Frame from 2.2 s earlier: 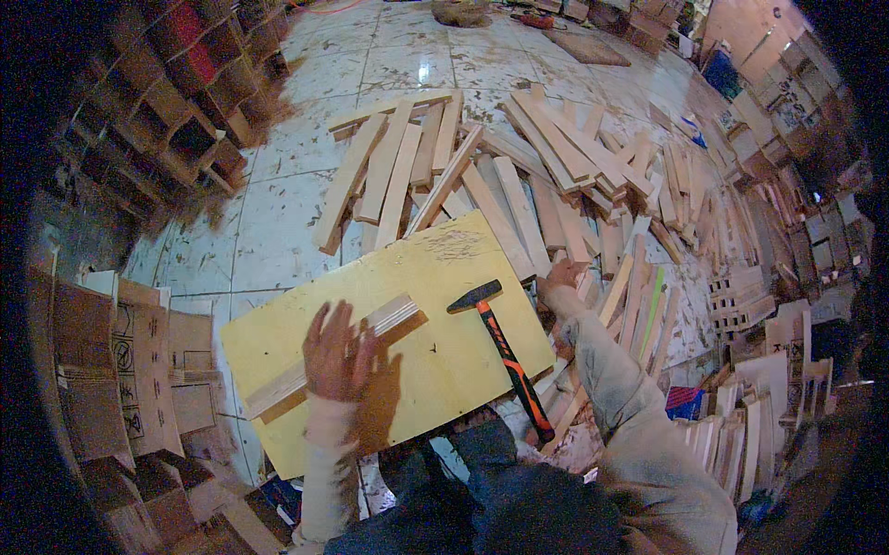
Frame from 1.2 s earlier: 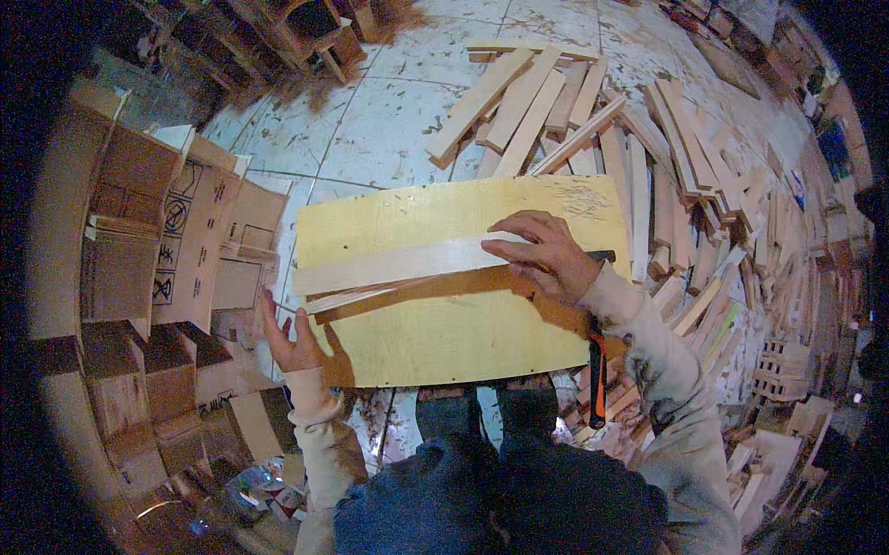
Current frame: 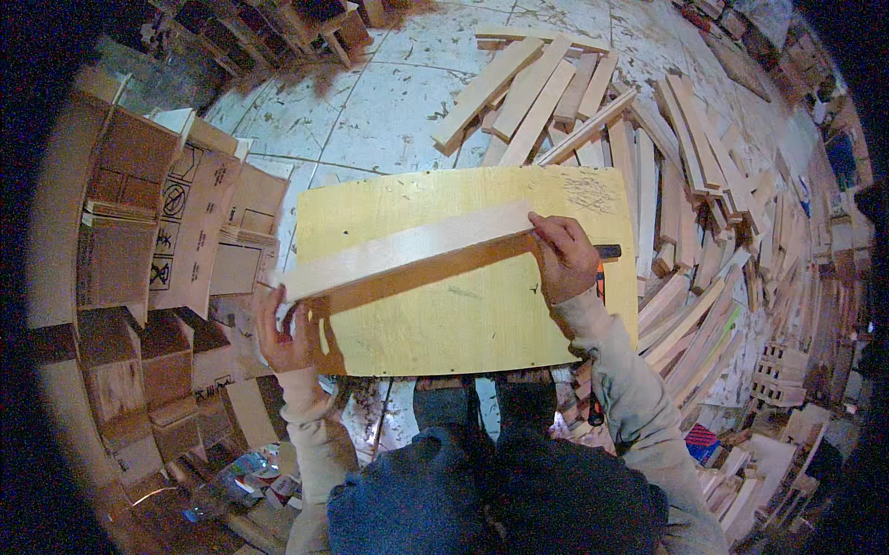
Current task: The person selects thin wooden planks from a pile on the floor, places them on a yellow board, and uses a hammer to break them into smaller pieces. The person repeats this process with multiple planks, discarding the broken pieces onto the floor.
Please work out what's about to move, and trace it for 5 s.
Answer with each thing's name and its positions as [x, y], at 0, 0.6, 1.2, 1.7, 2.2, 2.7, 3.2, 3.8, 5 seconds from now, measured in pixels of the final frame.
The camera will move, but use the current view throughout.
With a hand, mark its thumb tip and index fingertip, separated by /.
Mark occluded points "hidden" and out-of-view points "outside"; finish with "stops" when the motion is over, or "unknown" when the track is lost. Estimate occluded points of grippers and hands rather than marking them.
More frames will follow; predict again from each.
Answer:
thick stack of wooden slats: [410, 265] [407, 260] [403, 262] [414, 263] [425, 255] [420, 259] [404, 257] [418, 247] [407, 255]
pale wooden plank: [410, 246] [405, 243] [399, 245] [411, 244] [426, 236] [418, 239] [402, 240] [428, 219] [409, 234]
left hand: [302, 305]/[277, 282] [297, 304]/[282, 290] [296, 306]/[283, 296] [275, 420]/[269, 414] [277, 389]/[273, 377] [279, 388]/[276, 378] [297, 416]/[290, 401] [295, 418]/[292, 411] [311, 293]/[307, 288]
right hand: [537, 241]/[532, 217] [534, 237]/[532, 217] [530, 246]/[519, 218] [513, 259]/[501, 225] [498, 261]/[500, 223] [498, 263]/[501, 223] [516, 252]/[518, 217] [528, 238]/[542, 205] [551, 231]/[545, 205]

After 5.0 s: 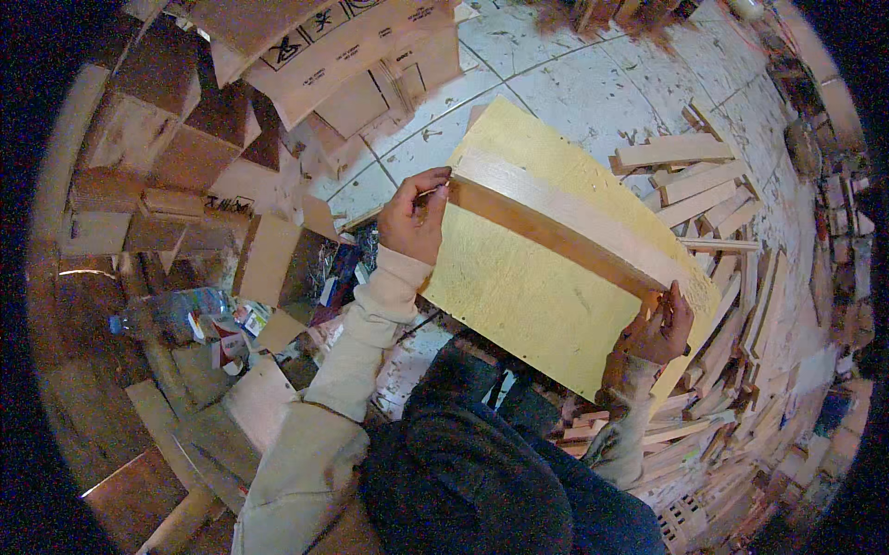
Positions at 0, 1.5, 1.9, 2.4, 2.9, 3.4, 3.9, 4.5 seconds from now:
black and orange hammer: [664, 373] [664, 373] [645, 376] [696, 337] [687, 330] [681, 334] [628, 396] [593, 375]
thick stack of wooden slats: [563, 233] [524, 219] [543, 230] [541, 230] [542, 228] [545, 230] [581, 234] [623, 250]
pale wooden plank: [571, 216] [538, 210] [556, 220] [553, 219] [552, 218] [556, 219] [593, 221] [635, 231]
left hand: [443, 193]/[442, 184] [653, 255]/[665, 245] [652, 275]/[664, 266] [649, 270]/[662, 244] [643, 247]/[665, 221] [642, 243]/[666, 220] [484, 185]/[466, 145] [329, 230]/[330, 207]
right hand: [662, 302]/[677, 282] [645, 293]/[665, 272] [623, 387]/[638, 392] [670, 386]/[647, 391] [675, 375]/[655, 383] [645, 382]/[625, 395] [597, 425]/[590, 423] [561, 410]/[563, 400]

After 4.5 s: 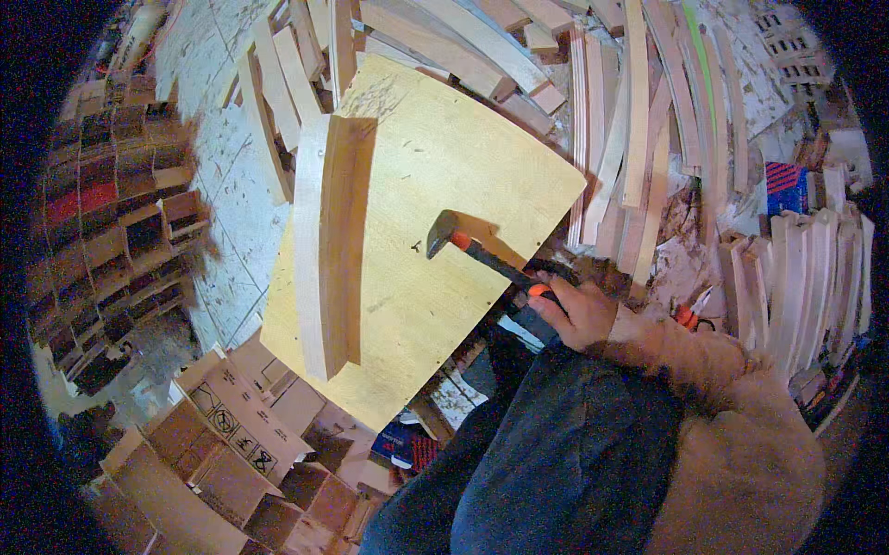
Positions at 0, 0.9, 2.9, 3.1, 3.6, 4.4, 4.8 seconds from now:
black and orange hammer: [493, 261] [405, 283] [619, 208] [446, 233] [479, 220] [532, 200] [532, 200]
thick stack of wooden slats: [335, 247] [345, 255] [378, 191] [378, 195] [403, 232] hidden hidden
pale wooden plank: [310, 244] [326, 251] [359, 192] [361, 193] [370, 211] hidden hidden
narrow layered wooden strip: hidden hidden hidden hidden [662, 161] [662, 161] [611, 96]
left hand: [376, 430]/[363, 424] [330, 387]/[314, 381] [362, 327]/[322, 322] [363, 326]/[328, 318] [314, 367]/[288, 347] [367, 330]/[355, 297] [365, 343]/[347, 315]
right hand: [533, 307]/[538, 280] [459, 324]/[491, 318] [453, 342]/[481, 331] [479, 287]/[497, 268] [510, 278]/[469, 261] [687, 193]/[709, 182] [625, 167]/[639, 138]

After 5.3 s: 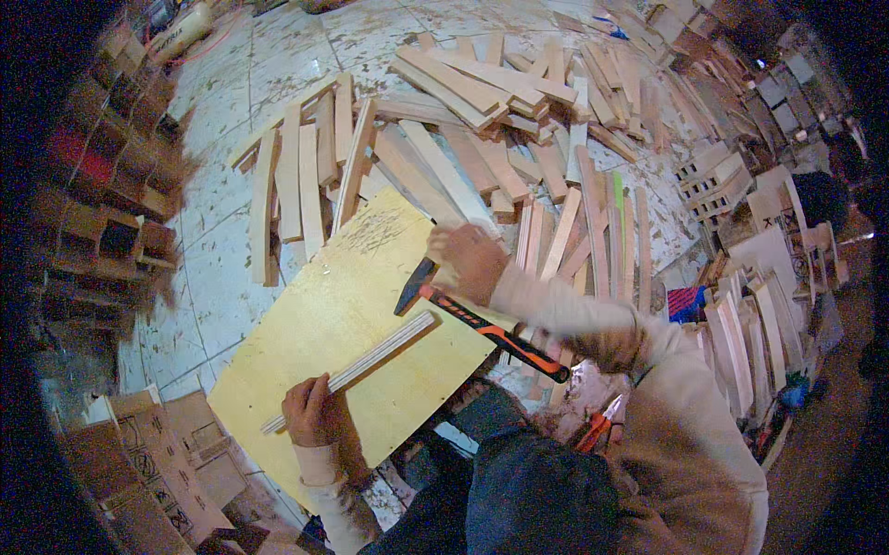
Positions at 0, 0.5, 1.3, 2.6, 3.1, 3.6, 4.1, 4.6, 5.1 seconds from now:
narrow layered wooden strip: [354, 370] [327, 400] [322, 414] [318, 405] [322, 409] hidden hidden hidden hidden
pinkish wooden plank: [469, 160] [480, 166] [292, 411] [313, 393] [320, 394] [319, 393] [320, 384] [323, 391] [317, 398]
left hand: [332, 391]/[324, 372] [314, 431]/[297, 413] [241, 486]/[235, 479] [290, 482]/[275, 480] [293, 480]/[278, 478] [295, 538]/[285, 537] [345, 522]/[338, 516] [276, 494]/[256, 489] [351, 336]/[338, 331]
right hand: [436, 275]/[444, 244] [490, 197]/[492, 211] [363, 350]/[323, 332] [374, 320]/[360, 312] [385, 326]/[362, 321] [388, 333]/[360, 324] [386, 328]/[366, 319] [393, 338]/[362, 327] [404, 324]/[380, 312]

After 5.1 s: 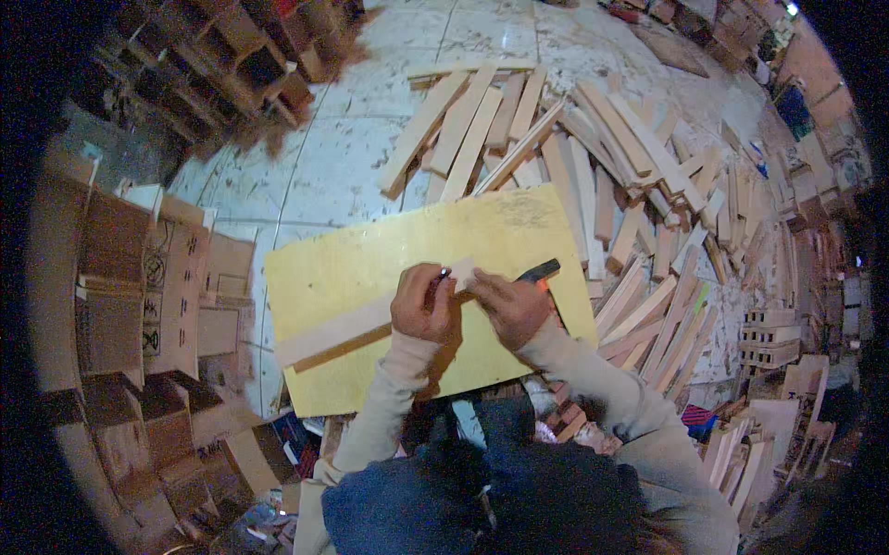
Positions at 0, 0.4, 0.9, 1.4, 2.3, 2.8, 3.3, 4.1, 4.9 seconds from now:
black and orange hammer: [542, 282] [562, 313] [507, 306] [697, 209] [494, 318] [493, 317] [493, 315] [456, 313] [475, 349]
pinkish wooden plank: [368, 318] [380, 315] [377, 315] [382, 312] [382, 307] [382, 307] [382, 307] [456, 286] [507, 284]
left hand: [449, 284]/[442, 273] [457, 289]/[448, 273] [452, 290]/[439, 265] [420, 286]/[414, 253] [349, 329]/[330, 309] [289, 455]/[285, 448] [275, 463]/[270, 452] [379, 334]/[374, 324] [415, 336]/[388, 319]
right hand: [494, 302]/[484, 280] [560, 342]/[581, 338] [542, 353]/[536, 353] [618, 340]/[590, 364] [506, 356]/[517, 363] [502, 356]/[513, 365] [503, 354]/[513, 365] [479, 353]/[496, 365] [505, 390]/[521, 392]

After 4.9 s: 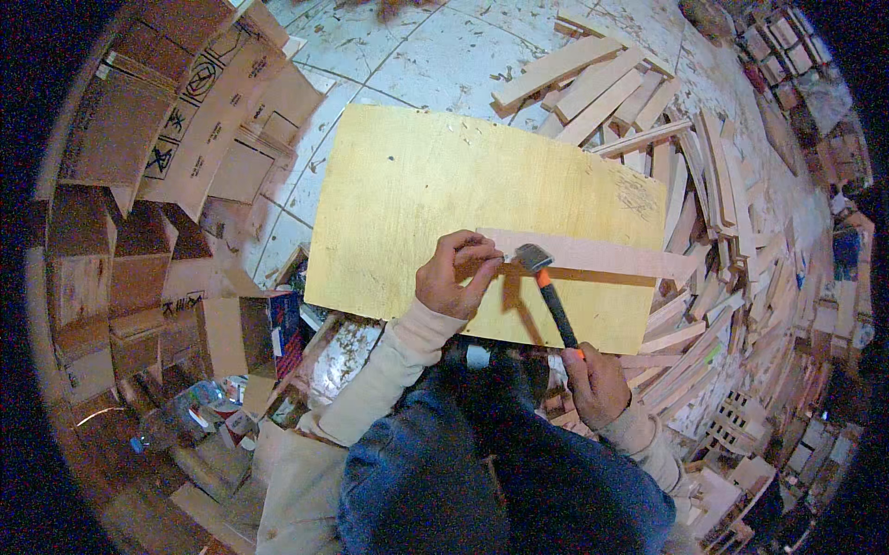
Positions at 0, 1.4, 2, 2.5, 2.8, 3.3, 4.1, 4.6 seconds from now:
black and orange hammer: [553, 305] [572, 284] [622, 305] [602, 311] [603, 326] stops
narrow layered wooden strip: hidden hidden hidden [420, 220] [454, 236] [477, 239] [465, 218] [485, 198]
pinkish wooden plank: [586, 254] [607, 224] [588, 224] [416, 208] [453, 225] [475, 226] [458, 217] [486, 194]
light tan wooden plank: hidden hidden hidden [702, 270] [695, 260] [702, 280] [502, 234] [506, 179]
left hand: [495, 264]/[477, 234] [519, 246]/[520, 203] [490, 244]/[480, 188] [546, 220]/[561, 193] [562, 246]/[573, 219] [342, 232]/[344, 219] [327, 253]/[312, 237] [344, 209]/[330, 187]
right hand: [566, 358]/[571, 365] [601, 339]/[590, 356] [602, 347]/[604, 350] [620, 331]/[626, 332] [669, 263]/[680, 275] [683, 347]/[676, 340] [592, 260]/[600, 237] [605, 223]/[614, 204]

